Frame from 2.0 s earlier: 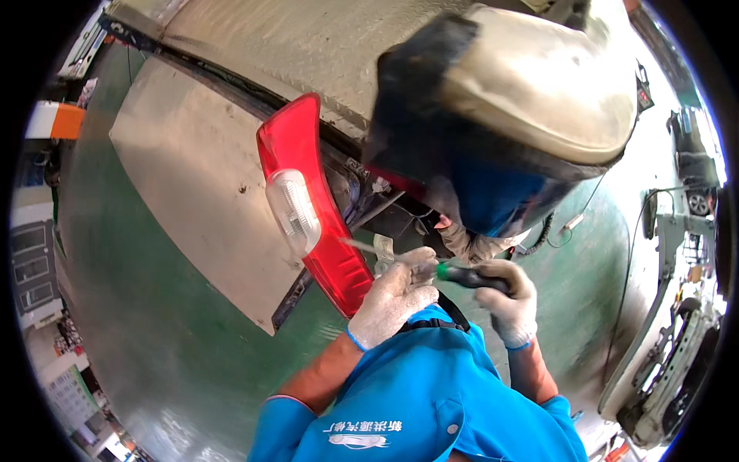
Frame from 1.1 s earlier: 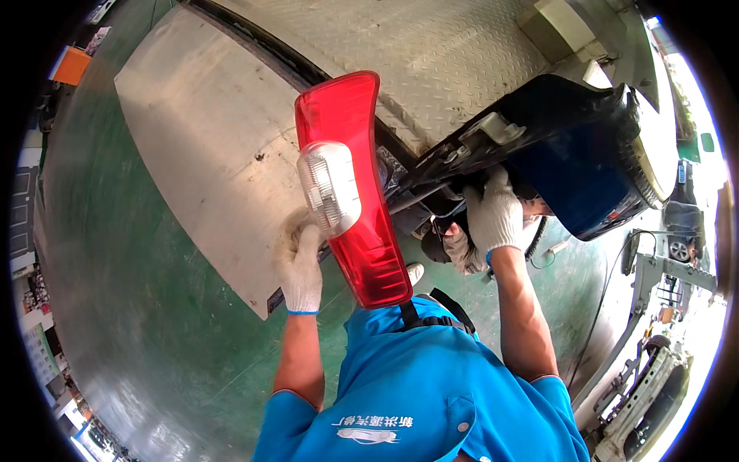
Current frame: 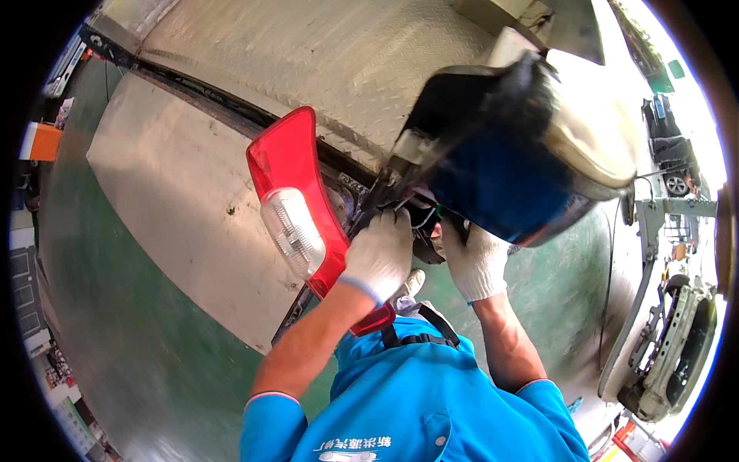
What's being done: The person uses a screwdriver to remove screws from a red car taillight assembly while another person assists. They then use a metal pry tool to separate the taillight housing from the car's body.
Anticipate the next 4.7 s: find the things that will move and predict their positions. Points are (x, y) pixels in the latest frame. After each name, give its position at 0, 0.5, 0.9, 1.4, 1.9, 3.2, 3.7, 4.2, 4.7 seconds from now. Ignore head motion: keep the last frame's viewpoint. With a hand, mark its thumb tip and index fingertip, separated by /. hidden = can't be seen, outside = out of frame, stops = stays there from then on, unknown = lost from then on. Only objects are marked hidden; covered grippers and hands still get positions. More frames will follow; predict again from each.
green and black screwdriver: (454, 222) hidden hidden hidden hidden hidden (463, 259) (452, 213) hidden
left hand: (402, 240)/(398, 220) (400, 208)/(394, 201) (413, 204)/(403, 192) (406, 216)/(403, 200) (406, 213)/(405, 194) (404, 210)/(403, 193) (405, 210)/(404, 193) (401, 217)/(399, 206) (405, 232)/(402, 229)
right hand: (450, 221)/(459, 204) (418, 191)/(423, 180) (413, 198)/(417, 195) (417, 230)/(417, 228) (433, 235)/(434, 230) (407, 247)/(405, 250) (458, 275)/(466, 260) (461, 229)/(465, 210) (436, 231)/(438, 215)

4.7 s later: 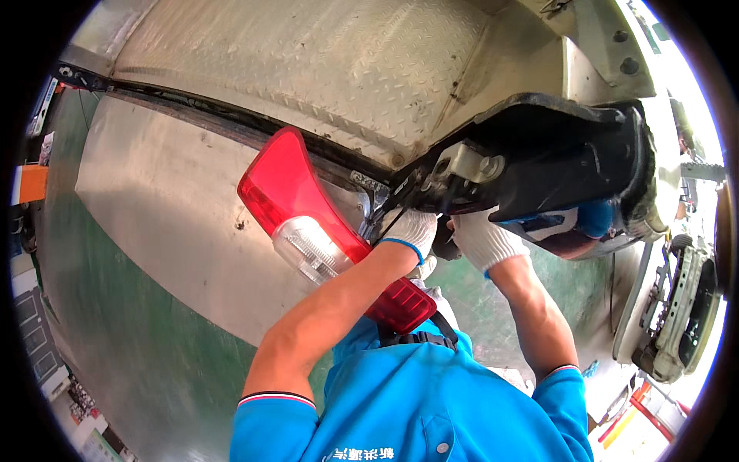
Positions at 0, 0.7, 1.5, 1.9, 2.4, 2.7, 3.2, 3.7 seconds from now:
green and black screwdriver: hidden hidden hidden hidden (555, 257) (582, 274) (585, 253) (588, 227)
black smartphone: hidden hidden hidden hidden hidden (455, 218) (471, 228) (490, 281)
left hand: (424, 226)/(420, 222) (422, 230)/(418, 226) (434, 229)/(430, 207) (435, 219)/(436, 200) (463, 248)/(444, 217) (445, 230)/(441, 236) (455, 238)/(448, 230) (493, 290)/(499, 273)
right hand: (456, 223)/(456, 206) (449, 205)/(452, 194) (454, 258)/(463, 249) (483, 253)/(492, 240) (555, 287)/(585, 268) (587, 297)/(612, 278) (597, 274)/(615, 252) (601, 244)/(616, 216)

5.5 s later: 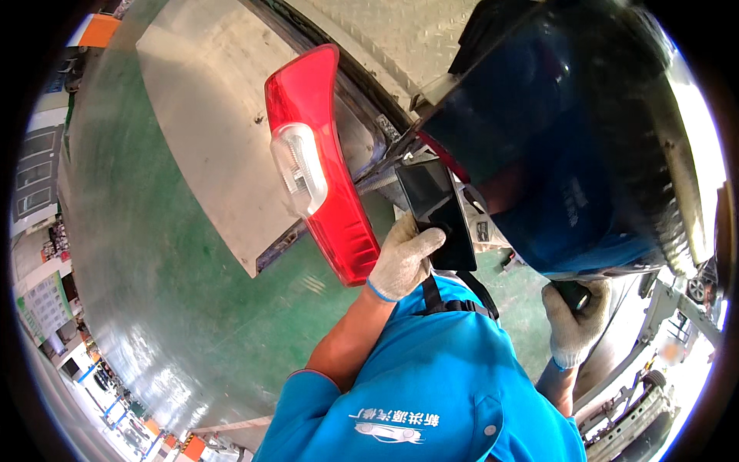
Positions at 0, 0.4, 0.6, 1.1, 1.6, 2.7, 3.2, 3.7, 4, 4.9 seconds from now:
green and black screwdriver: (568, 292) (528, 252) (521, 253) (550, 294) (549, 289) (538, 288) (527, 287) (494, 255) (476, 240) (489, 243)
black smartphone: (436, 215) (433, 218) (441, 232) (436, 237) (434, 231) (431, 229) (433, 226) (430, 225) (431, 226) (420, 228)
left hand: (443, 232)/(447, 210) (438, 235)/(444, 219) (440, 256)/(452, 232) (434, 256)/(444, 230) (438, 252)/(444, 226) (429, 251)/(441, 220) (435, 246)/(445, 214) (434, 248)/(444, 206) (434, 247)/(445, 205) (422, 252)/(437, 206)
right hand: (548, 295)/(571, 273) (536, 290)/(557, 273) (532, 290)/(551, 271) (527, 296)/(543, 272) (526, 289)/(542, 270) (511, 290)/(530, 265) (502, 284)/(513, 269) (473, 252)/(481, 242) (465, 241)/(471, 233) (485, 278)/(497, 254)

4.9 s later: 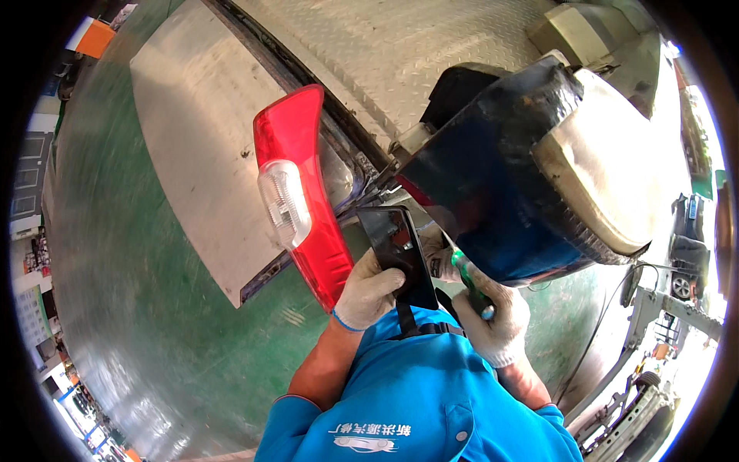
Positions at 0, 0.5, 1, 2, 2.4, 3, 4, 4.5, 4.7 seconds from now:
green and black screwdriver: (463, 266) (475, 280) hidden hidden hidden hidden (473, 286) (466, 285) (465, 281)
left hand: (401, 278)/(413, 235) (413, 275)/(419, 250) (403, 279)/(415, 249) (390, 277)/(402, 245) (396, 270)/(410, 243) (396, 267)/(405, 245) (404, 277)/(420, 242) (395, 285)/(421, 256) (392, 276)/(420, 250)
right hand: (461, 298)/(471, 275) (470, 311)/(490, 291) (431, 251)/(431, 235) (408, 235)/(399, 225) (439, 219)/(414, 202) (415, 249)/(414, 232) (478, 314)/(492, 295) (472, 312)/(481, 294) (472, 314)/(478, 292)

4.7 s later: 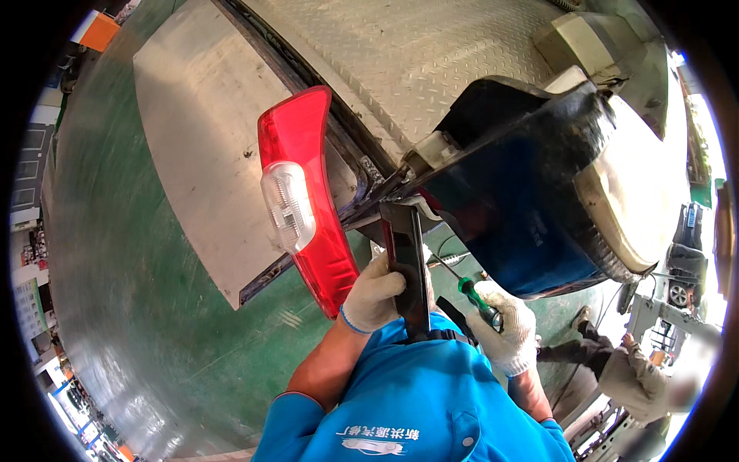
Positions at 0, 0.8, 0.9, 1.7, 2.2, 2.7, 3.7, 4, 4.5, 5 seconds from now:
green and black screwdriver: (468, 288) (465, 285) (463, 284) (466, 297) (468, 308) (476, 313) (491, 317) (480, 325) (471, 327) (437, 327)
black smartphone: (405, 266) (405, 264) (403, 266) (408, 289) (406, 296) (411, 316) (404, 339) (404, 364) (401, 369) (276, 316)
left hand: (397, 283)/(424, 257) (397, 280)/(418, 252) (397, 285)/(418, 253) (397, 315)/(429, 283) (397, 322)/(426, 287) (401, 335)/(429, 297) (399, 358)/(413, 323) (399, 385)/(414, 346) (389, 390)/(410, 366) (268, 335)/(298, 302)
right hand: (474, 321)/(481, 298) (473, 317)/(476, 294) (471, 317)/(474, 294) (468, 323)/(476, 302) (472, 331)/(480, 310) (477, 333)/(485, 312) (486, 326)/(496, 311) (478, 331)/(484, 318) (473, 334)/(476, 329) (441, 331)/(449, 326)

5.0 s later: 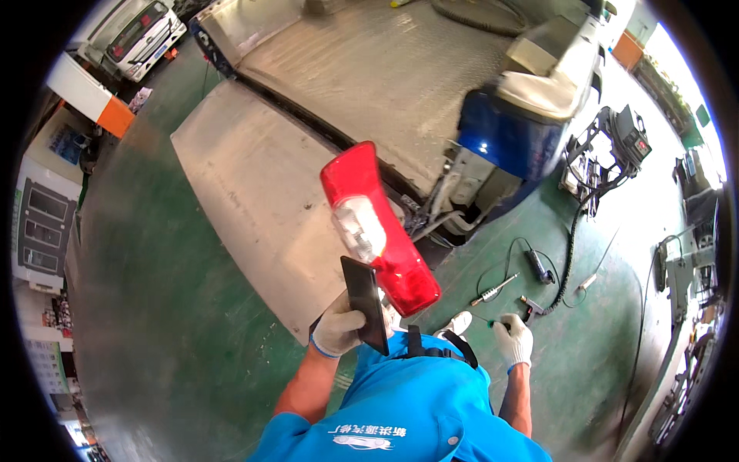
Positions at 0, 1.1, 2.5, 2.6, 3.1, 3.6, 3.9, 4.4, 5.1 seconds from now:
green and black screwdriver: (495, 325) (503, 389) (498, 404) (495, 402) (480, 398) (467, 399) (469, 395) (476, 379) (475, 377)
black smartphone: (365, 304) (313, 263) (303, 251) (303, 251) (300, 250) (298, 246) (297, 244) (285, 247) (271, 250)
left hand: (361, 318)/(381, 292) (312, 273)/(317, 252) (301, 258)/(307, 247) (301, 258)/(307, 246) (297, 256)/(304, 246) (291, 251)/(303, 246) (291, 248)/(303, 244) (280, 249)/(291, 244) (267, 254)/(277, 245)
right hand: (500, 326)/(505, 321) (512, 386)/(509, 388) (506, 400)/(500, 405) (504, 400)/(498, 405) (487, 396)/(482, 401) (475, 401)/(469, 404) (477, 399)/(470, 401) (483, 383)/(476, 384) (471, 384)/(469, 385)

